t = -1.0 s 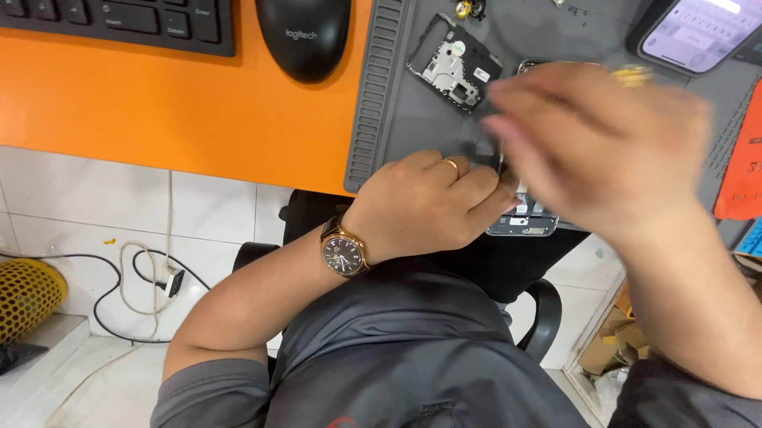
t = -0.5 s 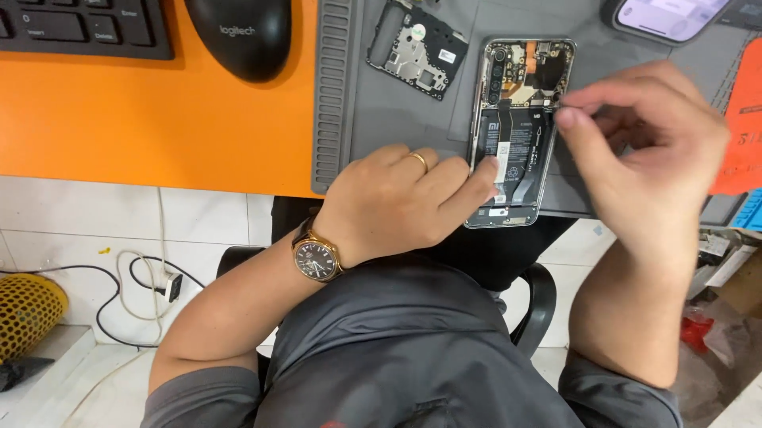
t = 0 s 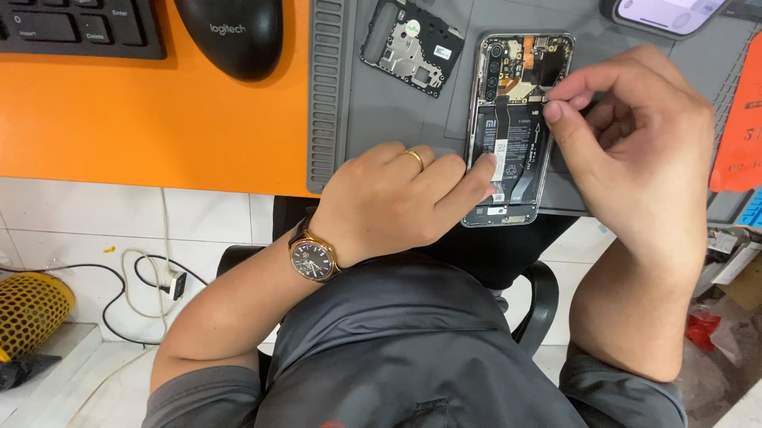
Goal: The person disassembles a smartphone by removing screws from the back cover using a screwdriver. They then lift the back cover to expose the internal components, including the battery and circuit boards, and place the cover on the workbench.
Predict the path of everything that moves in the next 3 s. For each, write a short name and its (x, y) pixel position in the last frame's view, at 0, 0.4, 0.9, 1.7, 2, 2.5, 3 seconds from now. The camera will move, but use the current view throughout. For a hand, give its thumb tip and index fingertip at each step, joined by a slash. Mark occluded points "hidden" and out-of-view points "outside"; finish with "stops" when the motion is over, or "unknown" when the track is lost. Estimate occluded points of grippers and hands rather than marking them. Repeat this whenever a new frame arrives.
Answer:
opened smartphone with exposed battery: (516, 131) (517, 130) (515, 128) (513, 129) (514, 128) (511, 131) (527, 164)
left hand: (488, 181)/(482, 160) (489, 182)/(483, 160) (487, 180)/(482, 159) (487, 180)/(481, 158) (487, 178)/(480, 159) (493, 186)/(486, 157) (494, 204)/(489, 176)
right hand: (555, 97)/(556, 98) (554, 98)/(567, 106) (567, 88)/(589, 75) (540, 93)/(549, 93) (546, 97)/(548, 91) (544, 107)/(546, 90) (557, 135)/(553, 138)

